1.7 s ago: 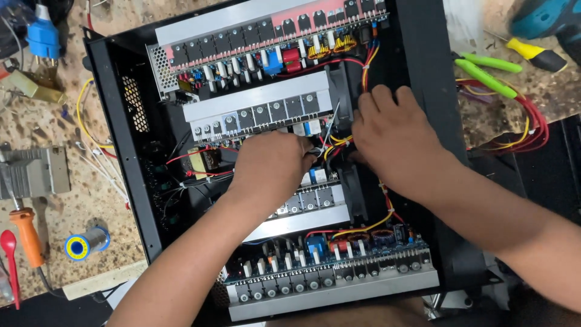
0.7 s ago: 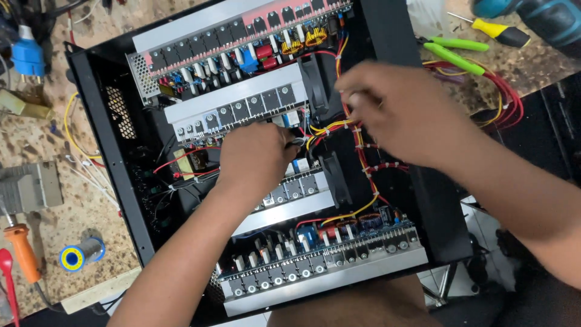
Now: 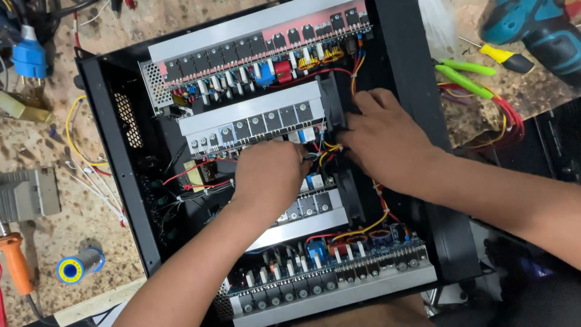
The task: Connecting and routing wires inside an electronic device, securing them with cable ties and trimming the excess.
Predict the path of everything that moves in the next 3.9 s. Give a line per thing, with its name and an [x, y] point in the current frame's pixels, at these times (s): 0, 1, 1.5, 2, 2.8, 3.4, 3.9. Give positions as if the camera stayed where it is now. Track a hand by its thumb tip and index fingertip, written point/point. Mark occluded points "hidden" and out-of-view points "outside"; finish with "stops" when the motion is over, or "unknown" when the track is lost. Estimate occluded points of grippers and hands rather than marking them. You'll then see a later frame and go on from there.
right hand: [344, 150]/[346, 142] [336, 160]/[330, 146] [352, 154]/[346, 146] [347, 156]/[342, 139] [340, 158]/[337, 149] [314, 124]/[315, 124] [316, 125]/[325, 134]

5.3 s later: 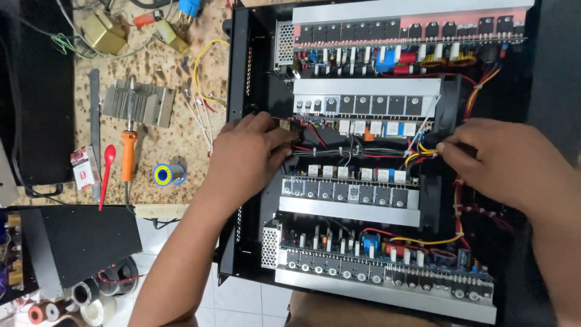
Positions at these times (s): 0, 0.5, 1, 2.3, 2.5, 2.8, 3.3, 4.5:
white cable tie: [422, 125] [422, 125] [422, 125] [413, 143] [415, 142] [415, 144] [411, 147] [417, 147]
left hand: [287, 153]/[293, 136] [294, 141]/[286, 139] [292, 142]/[285, 133] [400, 153]/[404, 153] [402, 155]/[407, 154] [392, 156]/[391, 154] [394, 151]/[397, 156] [397, 150]/[399, 152]
right hand: [444, 153]/[451, 156] [446, 152]/[457, 156] [453, 160]/[441, 147] [439, 130]/[423, 131] [443, 130]/[425, 127] [443, 135]/[427, 132] [439, 158]/[437, 151] [443, 152]/[447, 165]

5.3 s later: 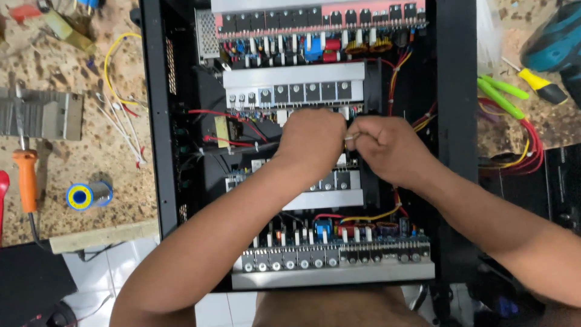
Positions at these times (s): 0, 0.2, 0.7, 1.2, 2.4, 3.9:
white cable tie: [350, 137] [348, 135] [345, 138] [358, 123] [328, 120] [317, 128]
green-handled cutters: [497, 92] [497, 92] [497, 92] [495, 86] [551, 111] [368, 138]
left hand: [325, 136]/[327, 146] [328, 134]/[327, 142] [322, 140]/[321, 145] [339, 129]/[339, 137] [321, 95]/[319, 107] [317, 113]/[309, 119]
right hand: [361, 134]/[349, 141] [358, 141]/[354, 141] [353, 140]/[346, 145] [513, 77]/[528, 77] [569, 122]/[553, 96] [404, 129]/[392, 144]

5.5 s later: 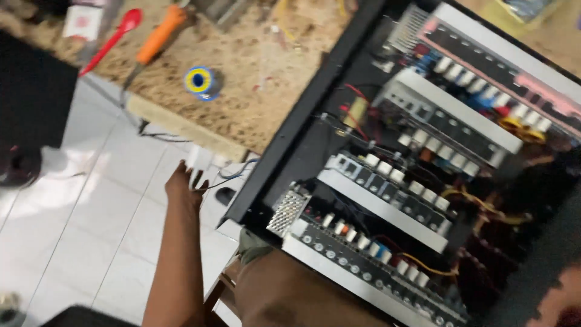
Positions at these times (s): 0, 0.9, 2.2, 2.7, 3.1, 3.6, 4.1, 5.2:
pair of red wires: [356, 109] [379, 126] [373, 119] [369, 124] [368, 121] [362, 120] [365, 111] [356, 120]
left hand: [185, 161]/[186, 165] [348, 119]/[383, 103] [377, 95]/[377, 100] [365, 97]/[367, 109] [360, 99]/[364, 109] [357, 101]/[363, 109] [369, 99]/[381, 102] [287, 185]/[287, 166]

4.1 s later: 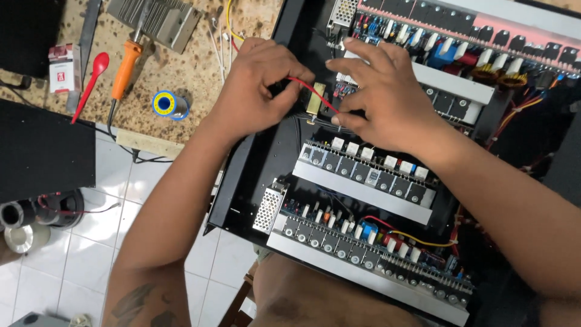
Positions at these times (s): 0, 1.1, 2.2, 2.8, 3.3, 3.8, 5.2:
pair of red wires: [316, 93] [317, 107] [305, 115] [309, 115] [311, 113] [306, 105] [319, 104]
left hand: [299, 82]/[310, 82] [243, 184]/[238, 165] [233, 183]/[236, 169] [242, 176]/[240, 165] [241, 174]/[240, 163] [238, 175]/[238, 165] [309, 99]/[312, 94]
right hand: [335, 121]/[344, 119] [336, 120]/[339, 114] [324, 129]/[328, 116] [319, 128]/[325, 116] [321, 127]/[322, 114] [322, 118]/[324, 109] [330, 90]/[332, 96]

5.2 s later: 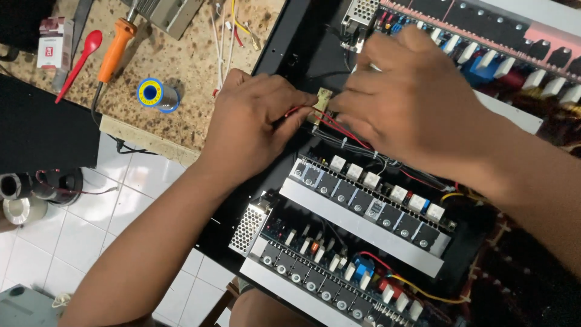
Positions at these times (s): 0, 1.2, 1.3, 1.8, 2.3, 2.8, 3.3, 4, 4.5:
pair of red wires: [322, 116] [318, 126] [318, 126] [323, 124] [318, 120] [325, 123] [339, 125] [339, 124] [318, 124]
left hand: [310, 109]/[314, 103] [311, 115]/[309, 113] [309, 115]/[305, 116] [316, 114]/[311, 113] [312, 118]/[324, 110] [314, 116]/[317, 118] [314, 114]/[322, 121] [314, 113]/[320, 118] [297, 113]/[305, 118]
right hand: [337, 101]/[339, 108] [368, 156]/[334, 129] [374, 151]/[344, 143] [377, 151]/[353, 148] [386, 153]/[336, 133] [396, 145]/[340, 128] [422, 61]/[394, 69] [369, 122]/[378, 133] [354, 138]/[362, 153]

